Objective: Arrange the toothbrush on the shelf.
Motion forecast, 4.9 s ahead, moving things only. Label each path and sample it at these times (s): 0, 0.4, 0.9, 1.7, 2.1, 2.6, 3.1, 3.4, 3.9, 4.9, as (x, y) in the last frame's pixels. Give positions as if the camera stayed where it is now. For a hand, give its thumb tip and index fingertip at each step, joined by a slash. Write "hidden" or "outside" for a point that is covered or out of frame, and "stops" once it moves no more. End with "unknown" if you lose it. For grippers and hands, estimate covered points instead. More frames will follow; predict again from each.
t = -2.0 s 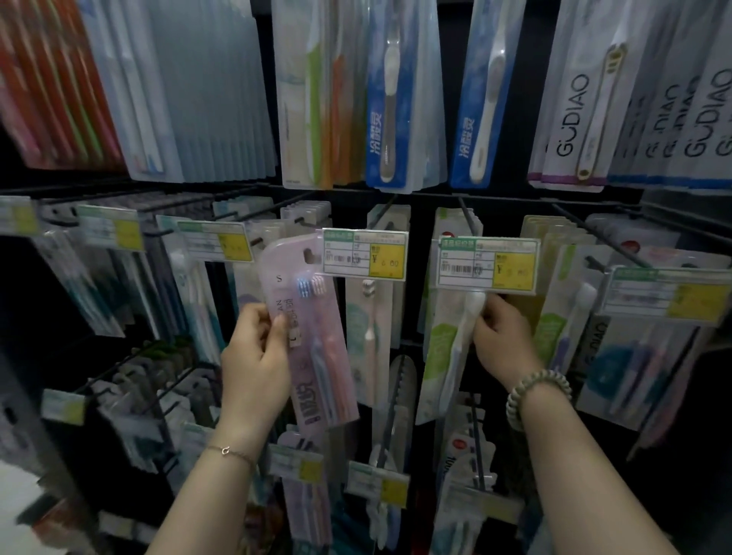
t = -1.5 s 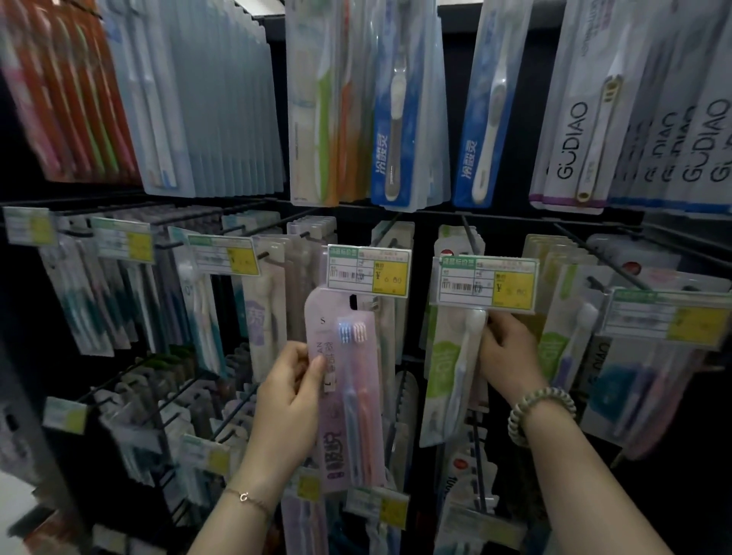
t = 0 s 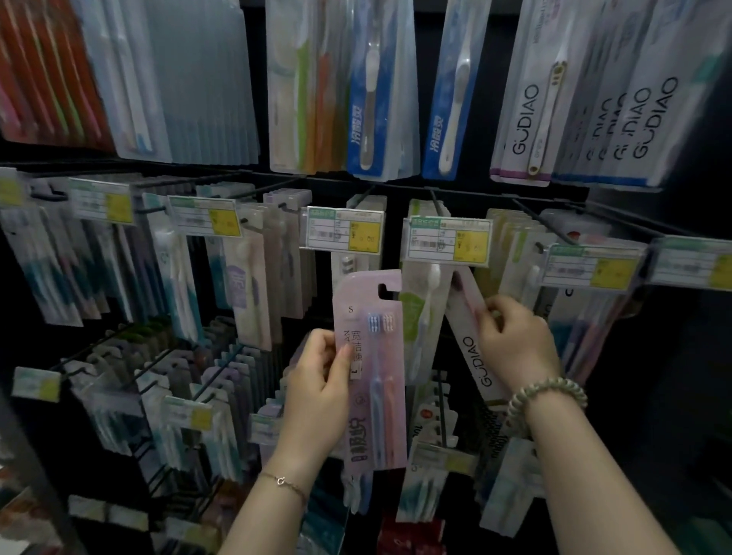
pink twin toothbrush pack: (372, 372) (412, 378) (468, 385) (487, 374) (470, 376) (467, 378) (463, 378) (451, 383) (457, 388) (433, 376)
white GUDIAO toothbrush pack: (476, 341) (502, 365) (556, 389) (610, 375) (604, 357) (600, 349) (590, 333) stops
green-label purple toothbrush pack: (527, 280) (527, 280) (527, 280) (527, 280) (527, 280) (527, 280) (527, 280) (527, 280) (527, 280) (516, 296)
left hand: (349, 343)/(356, 354) (390, 350)/(395, 363) (444, 352)/(446, 370) (464, 341)/(471, 356) (446, 344)/(453, 356) (443, 345)/(451, 358) (439, 345)/(448, 358) (429, 349)/(438, 362) (434, 355)/(443, 369) (411, 340)/(420, 350)
right hand: (480, 304)/(476, 315) (522, 352)/(513, 377) (569, 371)/(570, 394) (638, 348)/(622, 356) (630, 339)/(612, 346) (636, 327)/(616, 337) (621, 316)/(604, 327) (622, 321)/(608, 337) (586, 346)/(600, 350) (480, 318)/(522, 316)

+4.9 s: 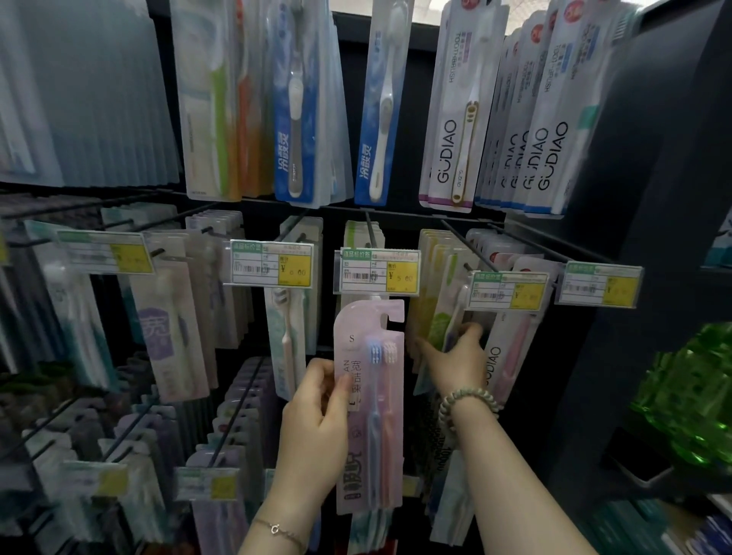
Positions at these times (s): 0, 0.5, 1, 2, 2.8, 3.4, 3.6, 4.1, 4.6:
pink twin toothbrush pack: (372, 406) (372, 400) (351, 407) (212, 473) (72, 547) outside outside outside (196, 527)
green-label purple toothbrush pack: (446, 320) (448, 324) (436, 349) (242, 446) (71, 513) (107, 548) outside outside (184, 535)
left hand: (348, 372)/(358, 380) (348, 368)/(354, 387) (326, 373)/(335, 386) (195, 443)/(203, 453) (63, 517)/(66, 523) outside outside (149, 537)/(153, 543) (179, 504)/(182, 514)
right hand: (417, 336)/(455, 332) (415, 342)/(458, 340) (403, 347)/(447, 359) (278, 439)/(288, 461) (146, 507)/(152, 527) (169, 544)/outside outside outside (229, 541)/outside

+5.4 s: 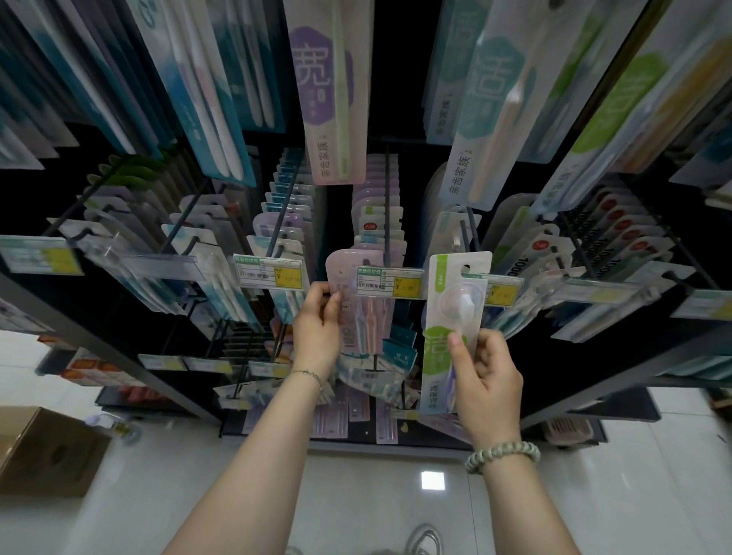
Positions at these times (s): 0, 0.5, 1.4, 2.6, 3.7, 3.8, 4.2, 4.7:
green-label purple toothbrush pack: (453, 334) (454, 332) (444, 317) (442, 310) (445, 309) (445, 309) (441, 311) (435, 311)
teal and white twin toothbrush pack: hidden hidden hidden (379, 248) (379, 249) (378, 249) (374, 246) (362, 251)
left hand: (334, 294)/(343, 297) (339, 302)/(346, 307) (347, 301)/(354, 305) (332, 290)/(342, 284) (350, 244)/(356, 237) (351, 242)/(357, 237) (349, 237)/(355, 235) (337, 232)/(343, 226)
right hand: (451, 337)/(456, 349) (453, 335)/(458, 347) (442, 320)/(447, 334) (439, 314)/(442, 326) (444, 312)/(449, 329) (442, 314)/(447, 329) (437, 316)/(443, 330) (432, 315)/(438, 329)

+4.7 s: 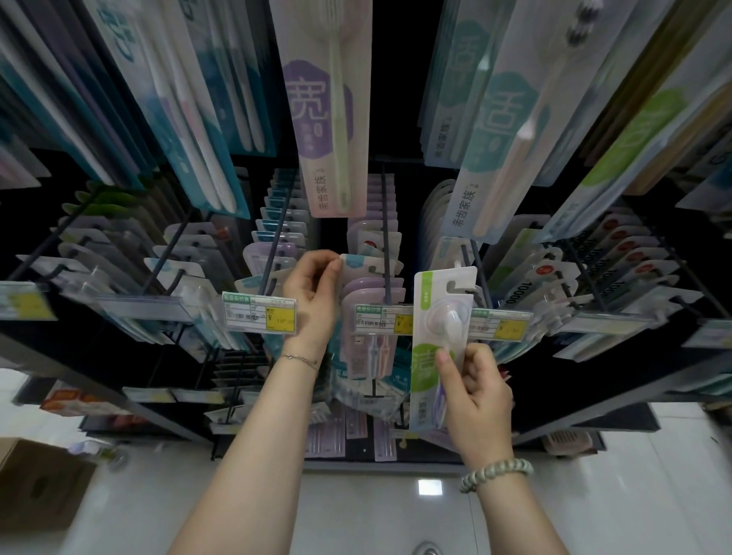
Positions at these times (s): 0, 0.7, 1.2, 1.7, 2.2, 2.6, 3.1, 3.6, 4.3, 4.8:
green-label purple toothbrush pack: (440, 349) (430, 353) (416, 362) (389, 370) (355, 384) (344, 382) (363, 358) (368, 313) (331, 252) (267, 258)
teal and white twin toothbrush pack: (360, 280) (337, 303) (328, 331) (314, 367) (298, 406) (305, 412) (302, 365) (294, 301) (262, 261) (210, 245)
left hand: (333, 261)/(340, 257) (309, 279)/(311, 273) (305, 301)/(310, 292) (281, 336)/(285, 306) (261, 378)/(275, 381) (265, 377)/(291, 377) (264, 335)/(267, 310) (240, 253)/(178, 192) (172, 161)/(185, 128) (67, 126)/(106, 125)
right hand: (438, 355)/(444, 367) (429, 359)/(438, 373) (415, 369)/(425, 380) (387, 376)/(397, 386) (354, 390)/(368, 404) (345, 388)/(360, 404) (366, 366)/(378, 383) (371, 309)/(381, 327) (329, 246)/(341, 269) (257, 257)/(276, 273)

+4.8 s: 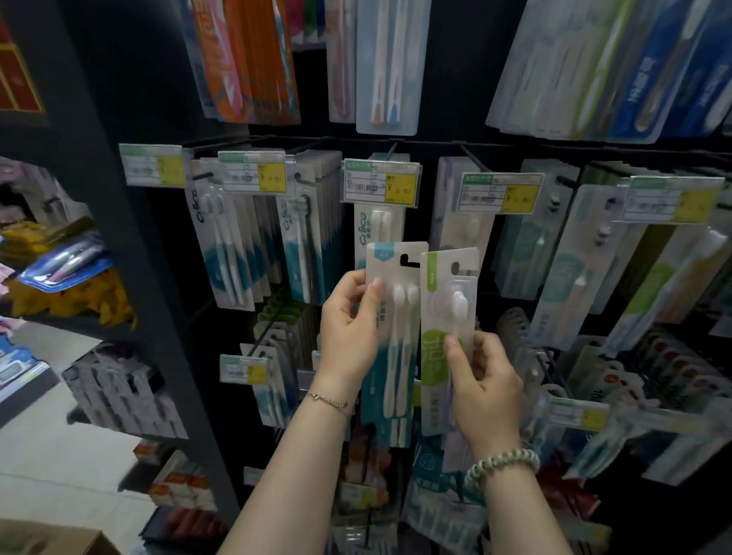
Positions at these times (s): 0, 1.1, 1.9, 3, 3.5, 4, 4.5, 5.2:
green-label purple toothbrush pack: (448, 341) (452, 303) (493, 305) (587, 284) (569, 272) stops
teal and white twin toothbrush pack: (392, 338) (380, 270) (374, 253) stops
left hand: (377, 278)/(389, 278) (360, 207)/(357, 187) (428, 255)/(425, 241) (450, 278)/(444, 262) (447, 290)/(443, 281) (450, 330)/(444, 324) (419, 393)/(413, 387) (384, 436)/(379, 429)
right hand: (453, 338)/(451, 350) (456, 293)/(457, 307) (500, 297)/(503, 307) (615, 266)/(600, 281) (590, 280)/(604, 282) (506, 328)/(513, 326) (440, 390)/(443, 387) (420, 438)/(426, 432)

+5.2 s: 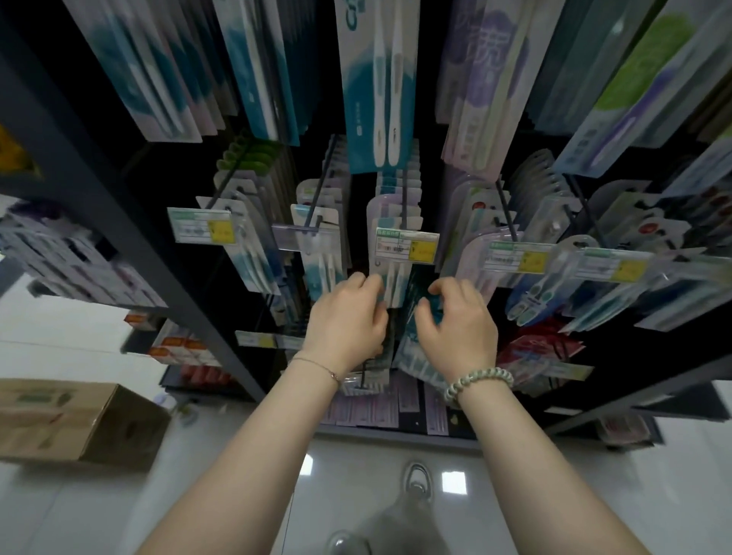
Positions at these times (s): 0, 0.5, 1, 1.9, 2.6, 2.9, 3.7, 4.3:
teal and white twin toothbrush pack: (395, 266) (395, 266) (390, 255) (389, 260) (372, 277) (368, 282) (344, 319) (348, 314)
purple-label single toothbrush pack: (396, 212) (396, 212) (396, 212) (396, 212) (398, 234) (394, 237) (388, 321) (421, 304)
left hand: (382, 297)/(377, 291) (380, 266)/(369, 240) (379, 239)/(378, 252) (370, 234)/(373, 250) (346, 250)/(357, 252) (342, 251)/(352, 263) (328, 299)/(333, 293) (333, 297)/(332, 287)
right hand: (424, 298)/(431, 291) (411, 290)/(427, 260) (409, 256)/(405, 257) (397, 252)/(411, 235) (400, 254)/(400, 238) (402, 251)/(395, 238) (393, 301)/(390, 313) (448, 284)/(428, 301)

